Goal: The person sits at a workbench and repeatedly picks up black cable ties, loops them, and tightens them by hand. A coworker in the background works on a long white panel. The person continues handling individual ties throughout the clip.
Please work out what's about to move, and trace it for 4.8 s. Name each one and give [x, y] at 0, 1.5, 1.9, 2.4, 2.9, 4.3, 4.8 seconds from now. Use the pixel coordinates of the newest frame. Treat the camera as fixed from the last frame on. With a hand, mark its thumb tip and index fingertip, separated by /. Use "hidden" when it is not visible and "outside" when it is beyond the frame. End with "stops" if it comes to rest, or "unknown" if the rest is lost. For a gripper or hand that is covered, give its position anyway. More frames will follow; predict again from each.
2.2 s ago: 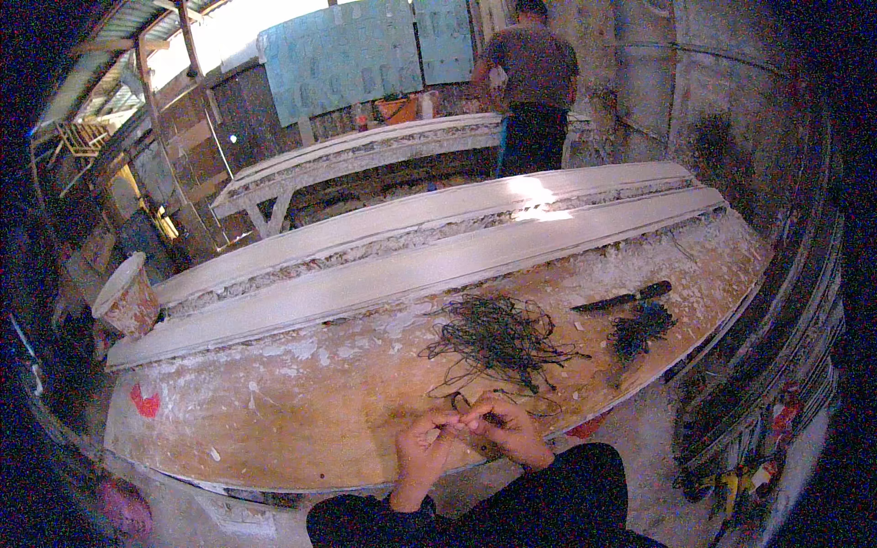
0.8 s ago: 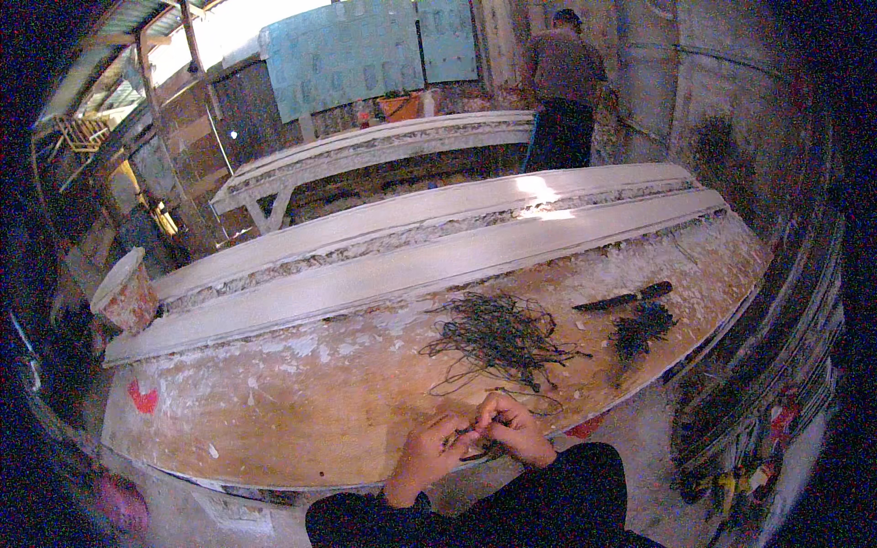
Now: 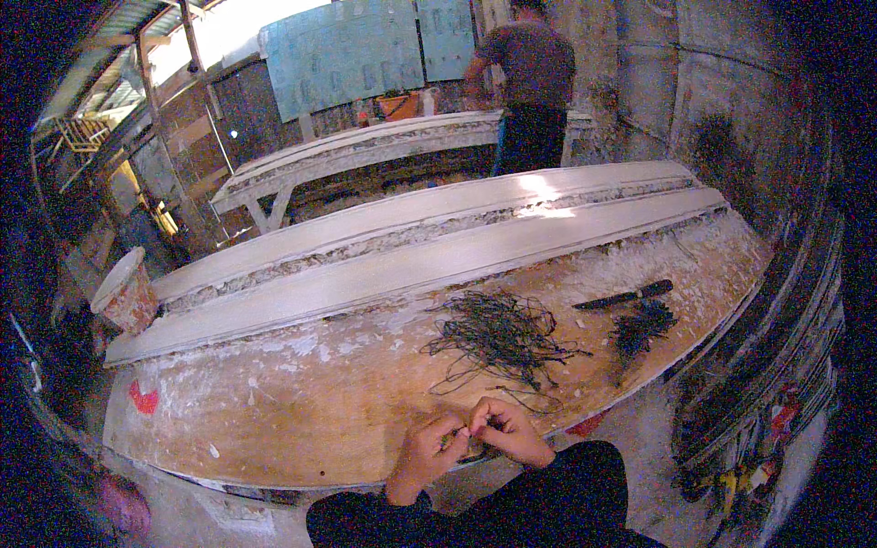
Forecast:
black string tie: [473, 447] [475, 424] [472, 419] [471, 417] [471, 415] [431, 423] [431, 425]
left hand: [466, 435]/[464, 431] [479, 434]/[471, 422] [475, 433]/[467, 420] [475, 432]/[467, 416] [487, 440]/[474, 424] [414, 407]/[409, 405] [411, 405]/[405, 406]
right hand: [473, 433]/[475, 432] [480, 414]/[486, 412] [477, 414]/[483, 412] [476, 414]/[482, 413] [477, 413]/[483, 409] [458, 443]/[449, 430] [462, 442]/[463, 443]

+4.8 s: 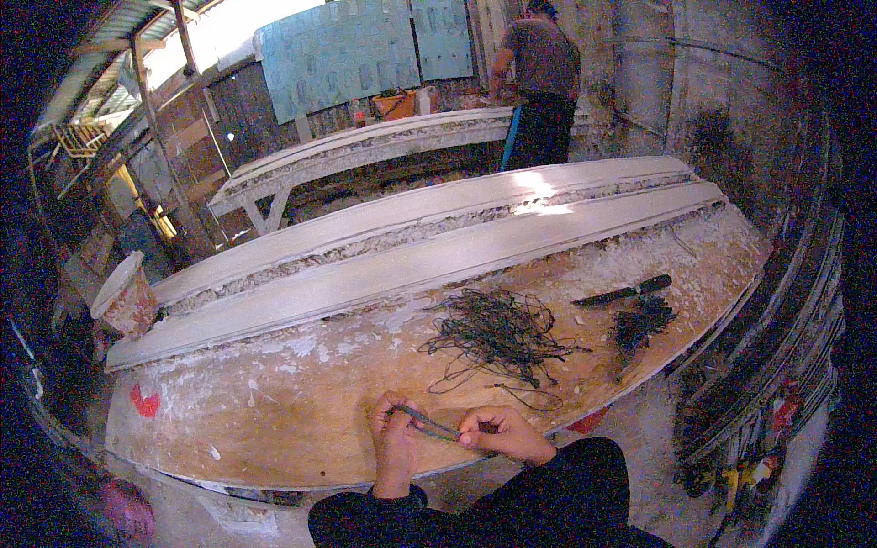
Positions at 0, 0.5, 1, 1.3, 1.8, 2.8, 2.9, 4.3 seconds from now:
black string tie: [430, 423] [443, 421] [456, 422] [459, 424] [470, 421] [432, 417] [434, 417] [451, 410]
left hand: [411, 404]/[404, 405] [422, 406]/[415, 402] [433, 410]/[421, 407] [438, 411]/[427, 410] [467, 446]/[455, 442] [409, 403]/[396, 400] [409, 402]/[396, 400] [430, 409]/[419, 405]
right hand: [462, 440]/[463, 441] [483, 437]/[478, 441] [487, 449]/[482, 442] [484, 453]/[489, 442] [478, 417]/[488, 409] [475, 436]/[471, 438] [476, 438]/[469, 439] [471, 435]/[482, 428]

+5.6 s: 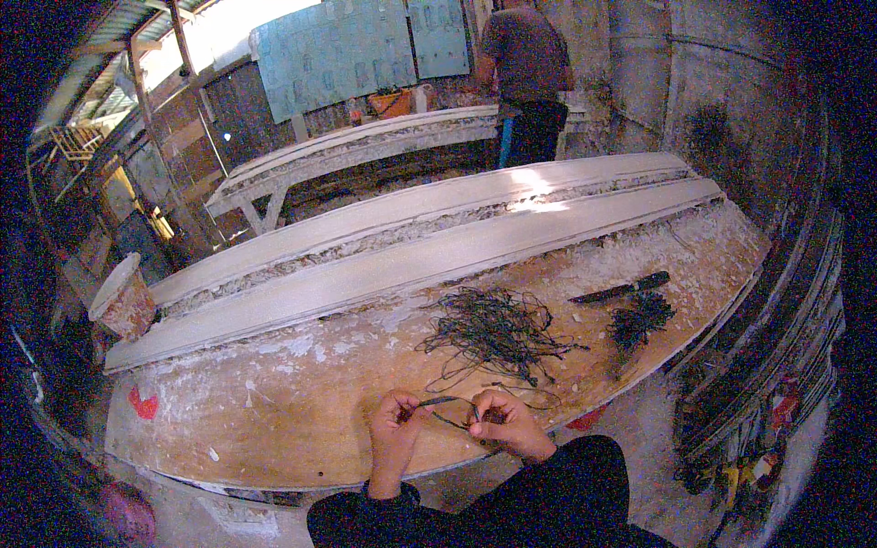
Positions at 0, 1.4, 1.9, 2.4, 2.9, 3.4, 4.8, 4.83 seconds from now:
black string tie: [449, 408] [471, 446] [434, 420] [442, 420] [439, 415] [435, 412] [451, 411] [451, 411]
left hand: [428, 408]/[417, 406] [464, 495]/[449, 483] [414, 428]/[405, 426] [415, 413]/[406, 410] [412, 410]/[403, 408] [409, 409]/[400, 407] [434, 411]/[423, 410] [435, 412]/[424, 412]

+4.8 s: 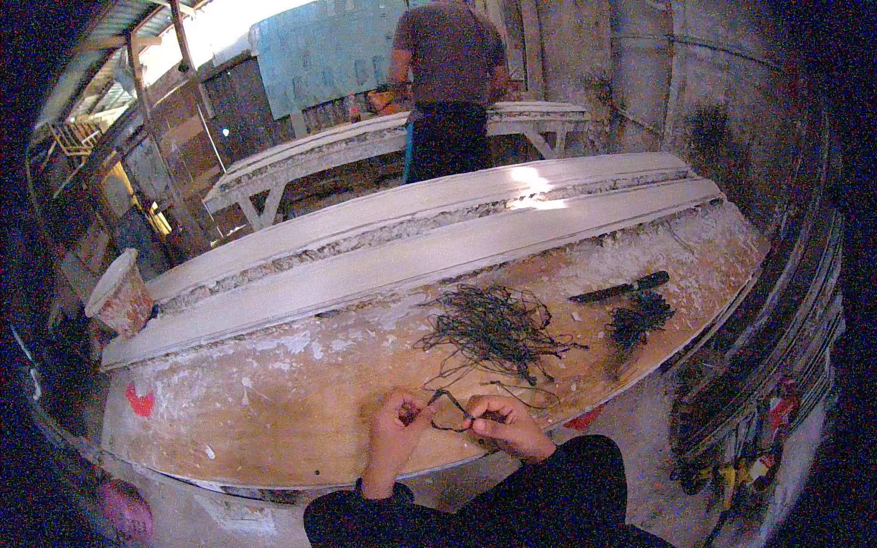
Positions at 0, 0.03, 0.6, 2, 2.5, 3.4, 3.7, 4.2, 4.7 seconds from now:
black string tie: [449, 410] [449, 410] [436, 422] [461, 443] [420, 412] [435, 423] stops
left hand: [432, 409]/[421, 408] [433, 410]/[422, 410] [412, 403]/[408, 401] [457, 483]/[445, 470] [400, 406]/[389, 402] [412, 406]/[407, 401] stops
right hand: [470, 426]/[469, 428] [471, 427]/[470, 428] [466, 453]/[459, 447] [471, 406]/[463, 409] [464, 431]/[460, 431] [466, 451]/[464, 446] [461, 444]/[463, 439] [460, 436]/[466, 430] [459, 437]/[467, 429]

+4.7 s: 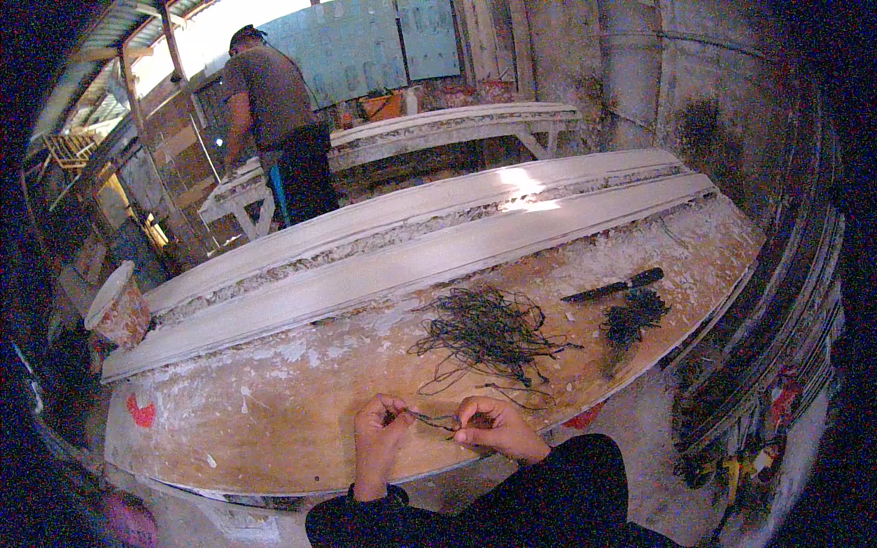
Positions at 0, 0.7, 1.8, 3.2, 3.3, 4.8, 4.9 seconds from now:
black string tie: [434, 421] [436, 425] [463, 450] [441, 421] [448, 425] [486, 435] [474, 431]
left hand: [412, 414]/[405, 411] [421, 414]/[416, 410] [470, 469]/[454, 462] [431, 421]/[422, 421] [438, 425]/[429, 424] [505, 475]/[485, 468] [478, 456]/[460, 454]
right hand: [456, 440]/[463, 432] [456, 439]/[464, 431] [471, 401]/[465, 395] [457, 446]/[463, 439] [457, 444]/[466, 436] [475, 404]/[466, 404] [480, 402]/[469, 401]

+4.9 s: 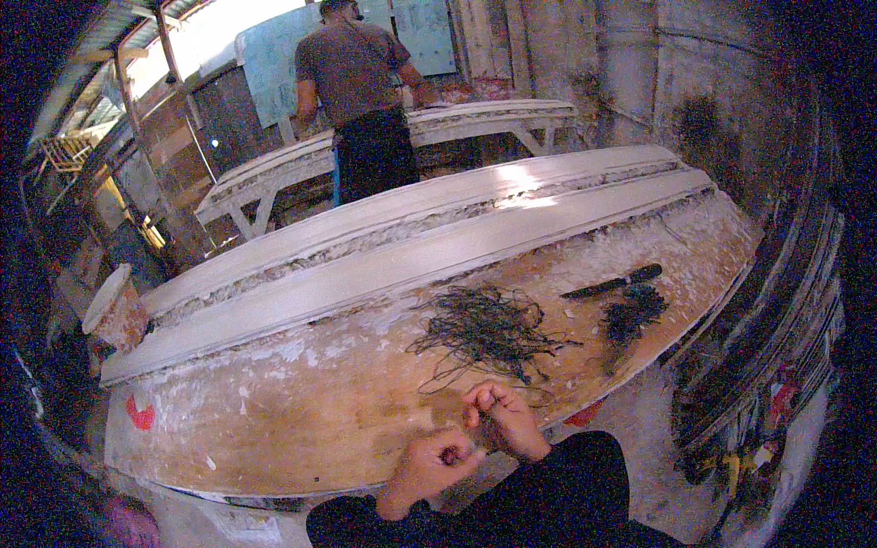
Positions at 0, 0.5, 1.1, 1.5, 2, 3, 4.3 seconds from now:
black string tie: [474, 430] [419, 417] [432, 428] [441, 424] [451, 430] [456, 426] [490, 427]
left hand: [479, 455]/[460, 454] [391, 406]/[382, 406] [407, 415]/[408, 411] [431, 428]/[428, 421] [453, 446]/[449, 435] [461, 449]/[454, 443] [499, 469]/[489, 461]
right hand: [480, 401]/[469, 400] [457, 438]/[450, 436] [460, 454]/[454, 450] [460, 443]/[461, 437] [458, 432]/[462, 424] [458, 432]/[463, 424] [484, 385]/[480, 378]

